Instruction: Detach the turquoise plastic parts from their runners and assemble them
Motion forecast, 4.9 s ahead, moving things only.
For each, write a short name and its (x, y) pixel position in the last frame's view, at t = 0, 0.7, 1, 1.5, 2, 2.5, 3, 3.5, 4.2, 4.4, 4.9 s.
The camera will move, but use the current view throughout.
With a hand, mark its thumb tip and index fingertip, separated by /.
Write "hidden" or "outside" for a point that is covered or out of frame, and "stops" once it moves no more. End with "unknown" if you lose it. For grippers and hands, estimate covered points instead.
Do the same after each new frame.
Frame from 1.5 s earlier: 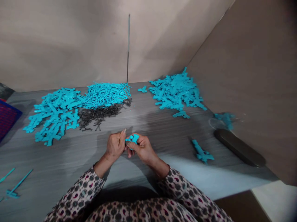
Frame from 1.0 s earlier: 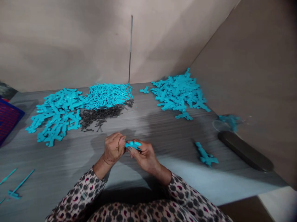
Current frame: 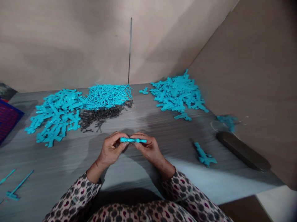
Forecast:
turquoise plastic toy gun: (133, 141) (136, 144) (135, 143) (134, 142) (129, 140) (131, 144) (131, 147) (129, 136) (132, 141) stops
left hand: (129, 142)/(129, 139) (130, 144)/(132, 144) (131, 143)/(132, 143) (128, 137)/(126, 137) (127, 136)/(125, 138) (131, 139)/(127, 142) (132, 142)/(129, 145) (125, 136)/(124, 135) (131, 143)/(132, 140) (131, 143)/(131, 139) (132, 145)/(131, 144)
right hand: (133, 143)/(130, 140) (134, 145)/(133, 145) (134, 145)/(133, 145) (136, 144)/(129, 136) (137, 143)/(134, 135) (135, 146)/(131, 144) (136, 149)/(130, 150) (133, 146)/(134, 133) (134, 143)/(133, 141) (134, 143)/(134, 142) (135, 145)/(135, 147)

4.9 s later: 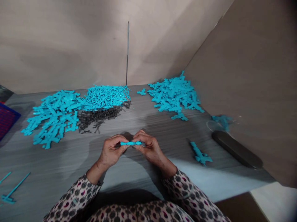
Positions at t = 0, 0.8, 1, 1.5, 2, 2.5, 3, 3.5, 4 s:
turquoise plastic toy gun: (131, 144) (195, 150) (196, 142) (197, 146) (198, 150) (199, 154) stops
turquoise toy gun half shell: (180, 116) (180, 116) (180, 116) (163, 122) (134, 134) stops
turquoise toy gun half shell: hidden hidden hidden hidden hidden (138, 125) (148, 148) stops
turquoise toy gun half shell: hidden hidden hidden hidden hidden hidden (157, 116) (149, 118) (142, 121)
left hand: (130, 145)/(129, 144) (106, 146)/(108, 144) (104, 143)/(106, 143) (77, 140)/(78, 134) (76, 132)/(75, 132) (75, 132)/(76, 127) (75, 135)/(74, 134) (76, 136)/(77, 130) (76, 136)/(77, 130)
right hand: (133, 145)/(133, 147) (189, 151)/(188, 151) (191, 139)/(190, 136) (169, 126)/(167, 126) (152, 117)/(151, 115) (151, 125)/(148, 122) (158, 116)/(156, 109) (132, 114)/(127, 113) (146, 124)/(143, 120)

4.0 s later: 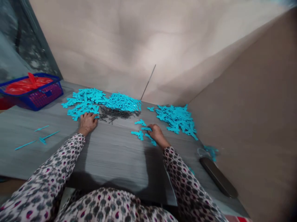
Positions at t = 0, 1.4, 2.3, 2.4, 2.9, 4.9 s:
turquoise toy gun cover half: hidden (81, 110) (119, 122) stops
thin turquoise plastic rod: hidden (137, 107) (139, 129) (136, 131) hidden hidden
left hand: (97, 119)/(98, 116) (87, 113)/(90, 116) (132, 131)/(132, 128) (134, 131)/(135, 129) (122, 121)/(123, 121) (124, 114)/(124, 115)
right hand: (148, 132)/(147, 128) (136, 107)/(135, 108) (144, 131)/(145, 132) (141, 131)/(142, 132) (141, 124)/(139, 126) unknown

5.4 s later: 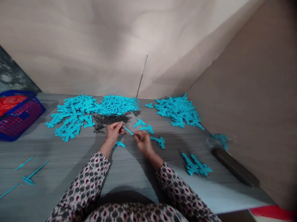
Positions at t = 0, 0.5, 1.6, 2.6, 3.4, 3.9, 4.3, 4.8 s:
turquoise toy gun half shell: hidden hidden hidden (143, 139) (126, 134) stops
thin turquoise plastic rod: (129, 131) (131, 133) (136, 137) (152, 134) (125, 129) (125, 132) (124, 132) hidden
small dark metal spring: (124, 126) (129, 131) (134, 137) (147, 133) (122, 129) hidden hidden hidden
left hand: (124, 122)/(124, 124) (131, 128)/(129, 132) (130, 140)/(136, 142) (140, 142)/(139, 136) (120, 131)/(122, 129) (118, 135)/(120, 132) stops
right hand: (134, 136)/(132, 137) (133, 135)/(132, 137) (140, 140)/(136, 142) (158, 136)/(156, 138) (131, 129)/(130, 131) stops

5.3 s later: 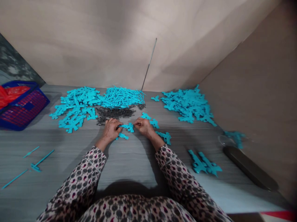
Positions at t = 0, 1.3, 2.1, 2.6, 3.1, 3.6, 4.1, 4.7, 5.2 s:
turquoise toy gun half shell: (128, 128) (128, 128) (128, 128) (129, 128) (129, 128) (129, 127) (129, 128) (135, 129) (134, 130)
left hand: (121, 127)/(123, 126) (124, 128)/(126, 126) (124, 128)/(126, 126) (123, 128)/(125, 130) (121, 132)/(125, 130) (122, 132)/(125, 130) (123, 131)/(125, 130) (130, 133)/(131, 133) (131, 133)/(132, 133)
right hand: (135, 125)/(133, 127) (135, 126)/(134, 129) (135, 128)/(133, 130) (136, 129)/(133, 131) (135, 126)/(132, 128) (135, 124)/(132, 126) (137, 125)/(131, 125) (141, 130)/(138, 132) (138, 131)/(134, 132)

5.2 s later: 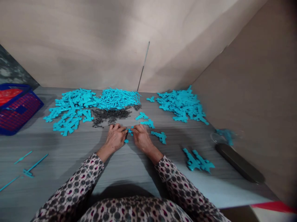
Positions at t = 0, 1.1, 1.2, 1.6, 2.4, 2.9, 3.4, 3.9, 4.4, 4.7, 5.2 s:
turquoise toy gun half shell: (148, 123) (148, 123) (148, 123) (148, 123) (161, 129) (159, 127) (159, 127) hidden hidden hidden hidden
turquoise toy gun half shell: (142, 115) (142, 115) (142, 115) (142, 115) (148, 121) (153, 120) stops
turquoise toy gun cover half: (126, 141) (121, 141) (121, 141) (122, 141) (111, 130) (111, 132) (112, 132) (113, 133) (114, 133) (113, 132) (109, 129)
thin turquoise plastic rod: hidden hidden hidden hidden hidden hidden hidden hidden hidden (133, 96) (149, 133)
left hand: (127, 134)/(128, 134) (121, 141)/(123, 138) (122, 143)/(123, 138) (120, 141)/(123, 140) (114, 134)/(112, 126) (110, 133)/(112, 131) (110, 133)/(113, 131) (110, 132)/(113, 130) (110, 135)/(115, 132) (110, 134)/(114, 131) (109, 132)/(110, 126)
right hand: (134, 132)/(130, 133) (132, 134)/(129, 135) (132, 133)/(129, 134) (136, 128)/(133, 128) (149, 123)/(146, 120) (141, 115)/(140, 114) unknown

